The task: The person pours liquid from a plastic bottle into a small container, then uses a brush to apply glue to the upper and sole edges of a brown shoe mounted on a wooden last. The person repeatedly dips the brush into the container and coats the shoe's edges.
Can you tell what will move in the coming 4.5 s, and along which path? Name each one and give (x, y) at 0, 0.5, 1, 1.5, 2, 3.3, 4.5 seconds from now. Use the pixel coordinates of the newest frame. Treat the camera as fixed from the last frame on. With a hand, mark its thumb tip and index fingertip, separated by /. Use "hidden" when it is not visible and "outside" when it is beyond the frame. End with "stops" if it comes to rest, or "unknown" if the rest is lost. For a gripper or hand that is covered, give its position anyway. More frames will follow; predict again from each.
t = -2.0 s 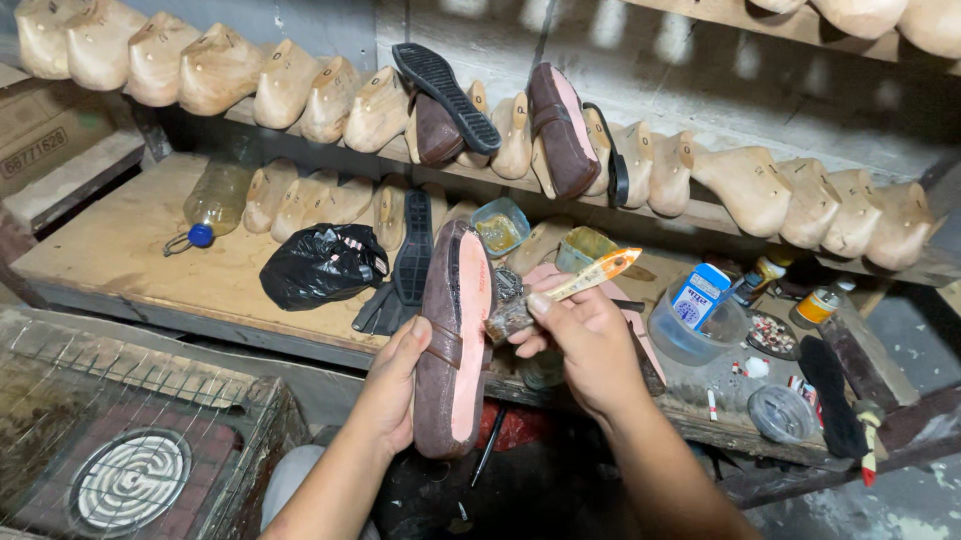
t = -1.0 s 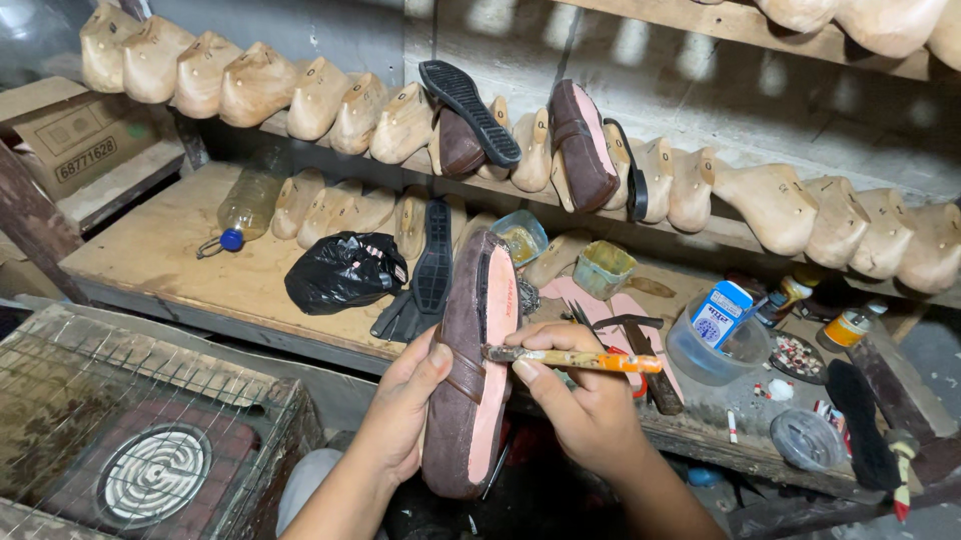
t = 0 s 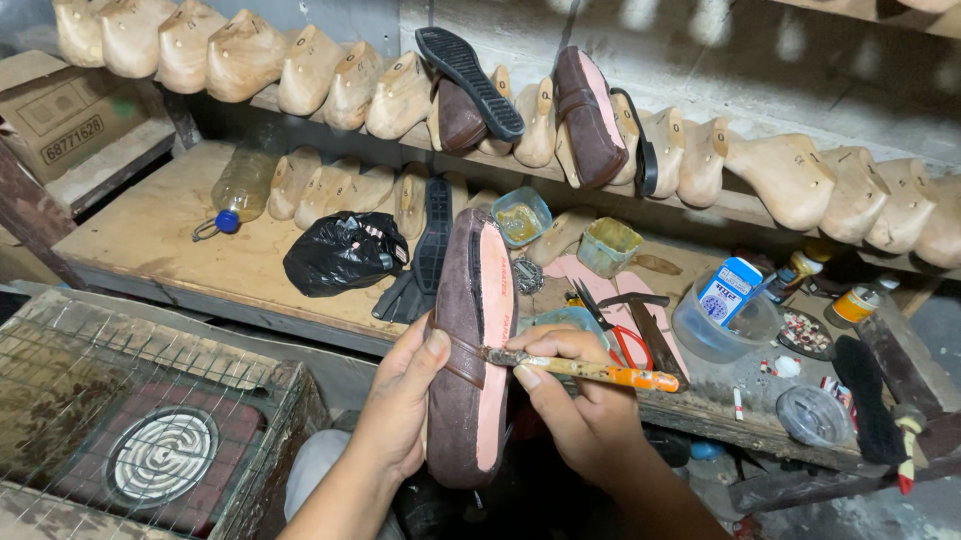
brown shoe with pink insole on wooden last: (471, 349) (472, 344) (467, 343) (460, 338) (461, 338) (467, 350) (457, 333)
glue brush with orange-tipped handle: (581, 369) (585, 371) (571, 375) (545, 405) (565, 390) (586, 351) (566, 386)
left hand: (442, 335)/(467, 306) (440, 326)/(469, 306) (436, 324)/(463, 304) (432, 317)/(460, 303) (434, 318)/(460, 305) (452, 347)/(460, 304) (430, 317)/(454, 304)
right hand: (530, 374)/(536, 351) (529, 381)/(536, 360) (518, 385)/(524, 359) (505, 401)/(514, 380) (513, 396)/(519, 373) (537, 367)/(537, 345) (510, 396)/(516, 371)

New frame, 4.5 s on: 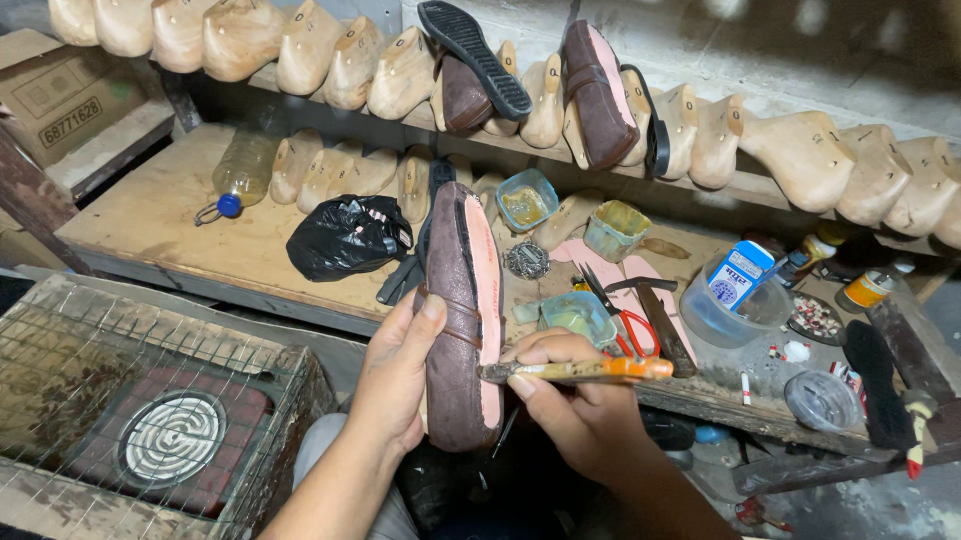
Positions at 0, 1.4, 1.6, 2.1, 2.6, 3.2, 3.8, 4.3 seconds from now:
brown shoe with pink insole on wooden last: (463, 318) (428, 338) (424, 338) (433, 341) (428, 369) (268, 483) (313, 450) (286, 444)
glue brush with orange-tipped handle: (575, 372) (581, 302) (600, 291) (621, 299) (613, 310) (413, 411) (449, 428) (404, 425)
left hand: (436, 301)/(460, 289) (389, 325)/(422, 317) (379, 327)/(420, 318) (386, 335)/(434, 330) (390, 385)/(411, 350) (230, 525)/(246, 449) (282, 481)/(293, 422) (252, 472)/(263, 422)
right hand: (517, 382)/(524, 357) (568, 318)/(583, 313) (579, 304)/(592, 303) (594, 313)/(606, 318) (596, 315)/(593, 330) (383, 451)/(378, 422) (403, 478)/(397, 445) (366, 474)/(360, 444)

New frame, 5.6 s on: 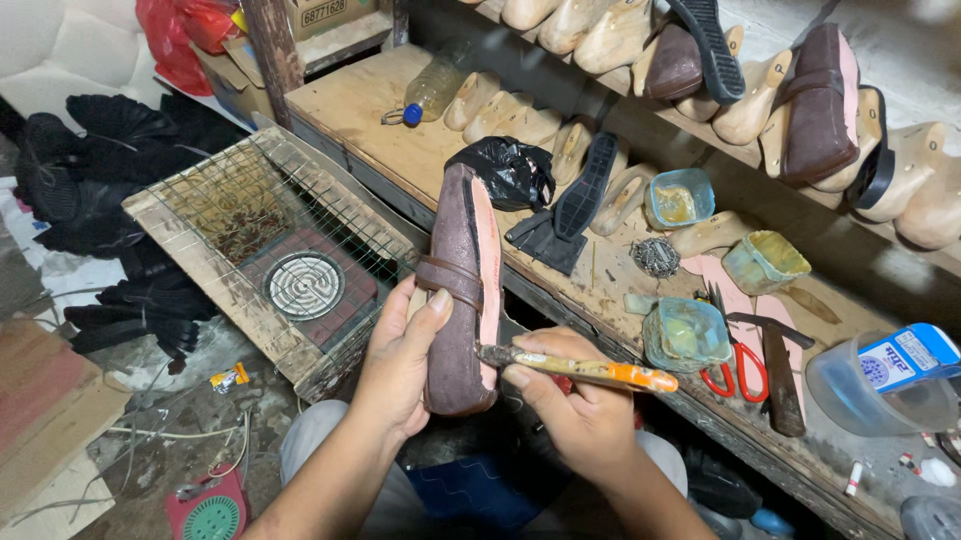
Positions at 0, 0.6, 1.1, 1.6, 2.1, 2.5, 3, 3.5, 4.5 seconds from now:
brown shoe with pink insole on wooden last: (463, 291) (466, 293) (463, 292) (465, 298) (468, 298) (464, 300) (465, 307) (467, 312) (472, 321)
glue brush with orange-tipped handle: (575, 368) (577, 363) (575, 378) (596, 385) (583, 380) (579, 385) (581, 392) (575, 386) (576, 397)
left hand: (441, 296)/(445, 268) (443, 297)/(448, 270) (440, 291)/(449, 271) (447, 291)/(464, 284) (451, 291)/(460, 277) (448, 288)/(462, 281) (447, 288)/(464, 298) (448, 287)/(466, 302) (452, 295)/(489, 287)
right hand: (517, 378)/(522, 347) (519, 369)/(526, 340) (514, 383)/(519, 354) (541, 381)/(538, 352) (534, 378)/(525, 353) (528, 384)/(518, 362) (527, 393)/(517, 369) (523, 384)/(513, 362) (525, 396)/(515, 375)

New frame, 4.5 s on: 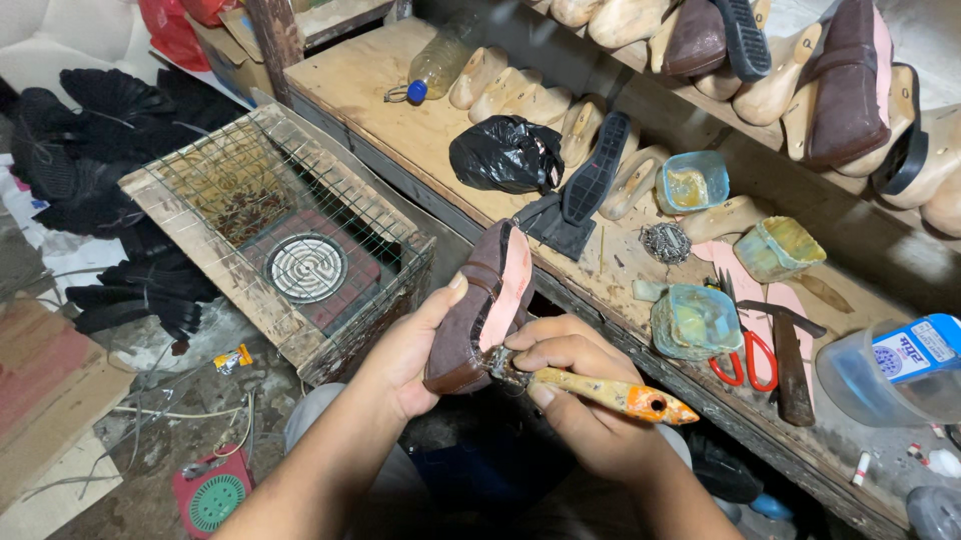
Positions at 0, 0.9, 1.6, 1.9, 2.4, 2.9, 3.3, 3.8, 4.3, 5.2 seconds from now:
brown shoe with pink insole on wooden last: (480, 307) (481, 318) (445, 315) (407, 294) (405, 294) (468, 342) (518, 382) (517, 378) (505, 367) (498, 359)
glue brush with orange-tipped handle: (592, 390) (665, 340) (790, 285) (761, 281) (750, 297) (789, 319) (738, 342) (657, 393) (662, 352) (631, 381)
left hand: (460, 281)/(498, 273) (441, 299)/(491, 266) (318, 295)/(408, 291) (239, 327)/(353, 264) (331, 322)/(405, 275) (411, 336)/(459, 307) (481, 376)/(510, 344) (484, 384)/(512, 340) (487, 383)/(506, 330) (489, 384)/(509, 322)
right hand: (537, 388)/(527, 366) (615, 342)/(609, 315) (731, 274)/(727, 262) (731, 280)/(742, 281) (717, 295)/(735, 294) (758, 319)/(766, 324) (725, 349)/(699, 335) (604, 383)/(610, 354) (629, 354)/(619, 329) (587, 376)/(595, 346)

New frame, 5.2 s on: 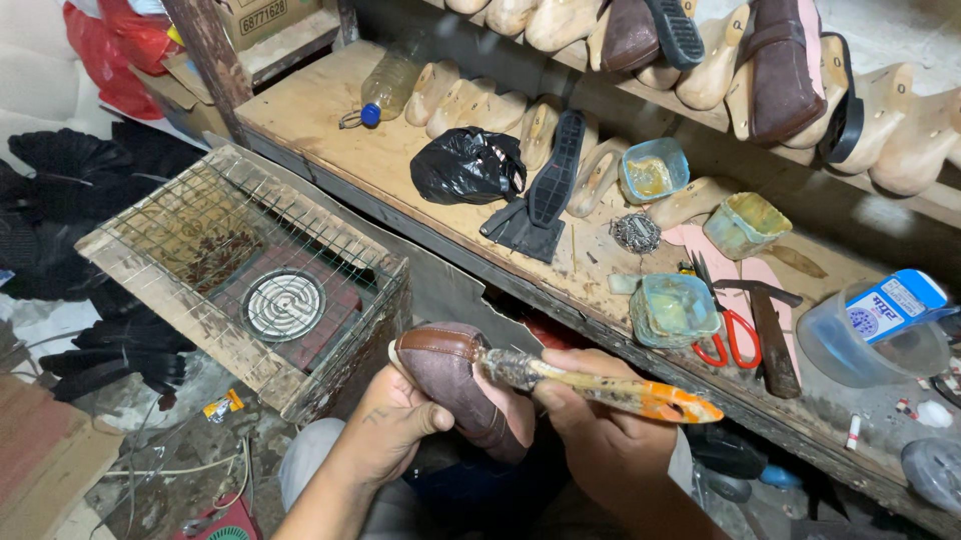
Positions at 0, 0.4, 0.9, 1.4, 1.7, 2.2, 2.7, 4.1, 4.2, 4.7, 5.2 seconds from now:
brown shoe with pink insole on wooden last: (463, 384) (454, 383) (451, 385) (455, 382) (455, 384) (455, 389) (456, 389) (456, 408) (457, 408) (457, 406) (456, 397)
glue brush with orange-tipped handle: (598, 388) (609, 375) (604, 389) (602, 400) (593, 404) (576, 412) (580, 400) (551, 404) (551, 404) (588, 371) (577, 350)
left hand: (451, 414)/(473, 342) (451, 424)/(480, 356) (453, 424)/(483, 361) (452, 416)/(474, 348) (448, 413)/(468, 336) (442, 403)/(462, 344) (443, 400)/(472, 352) (429, 384)/(468, 351) (426, 384)/(467, 352) (424, 383)/(456, 354) (433, 377)/(456, 341)
right hand: (553, 389)/(558, 357) (561, 378)/(567, 349) (554, 387)/(557, 355) (548, 401)/(556, 358) (540, 405)/(548, 362) (528, 409)/(539, 366) (528, 397)/(538, 356) (505, 401)/(508, 361) (504, 403)/(508, 363) (540, 375)/(547, 346) (541, 356)/(543, 330)

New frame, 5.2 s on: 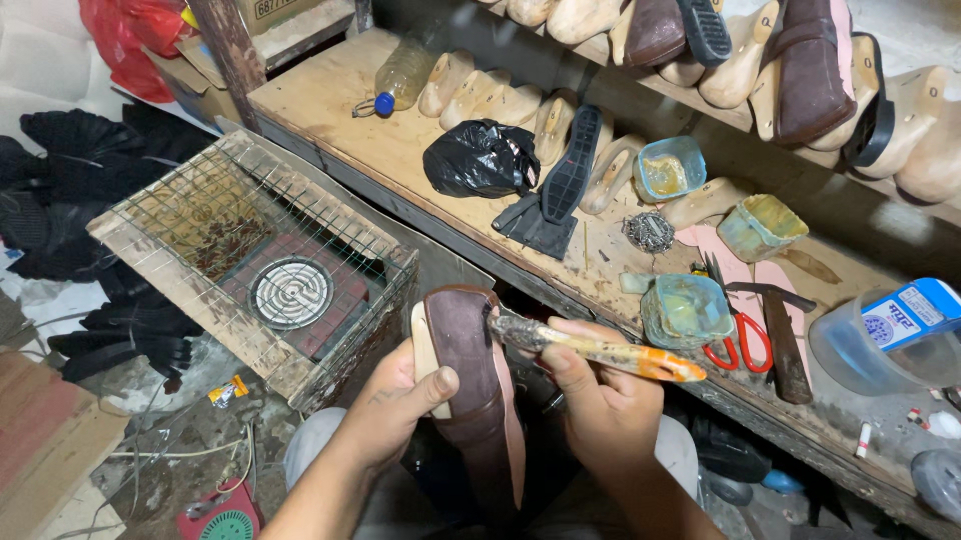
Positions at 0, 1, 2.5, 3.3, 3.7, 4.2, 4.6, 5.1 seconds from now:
glue brush with orange-tipped handle: (596, 349) (588, 358) (599, 361) (582, 372) (587, 372) (576, 349) (570, 349) (582, 352)
left hand: (450, 372)/(471, 336) (444, 355)/(467, 329) (438, 345)/(463, 331) (436, 346)/(462, 328) (438, 348)/(463, 331) (449, 358)/(464, 330) stops
right hand: (559, 354)/(561, 327) (546, 354)/(547, 325) (553, 362)/(551, 339) (541, 377)/(536, 354) (544, 380)/(538, 360) (541, 371)/(534, 361) stops

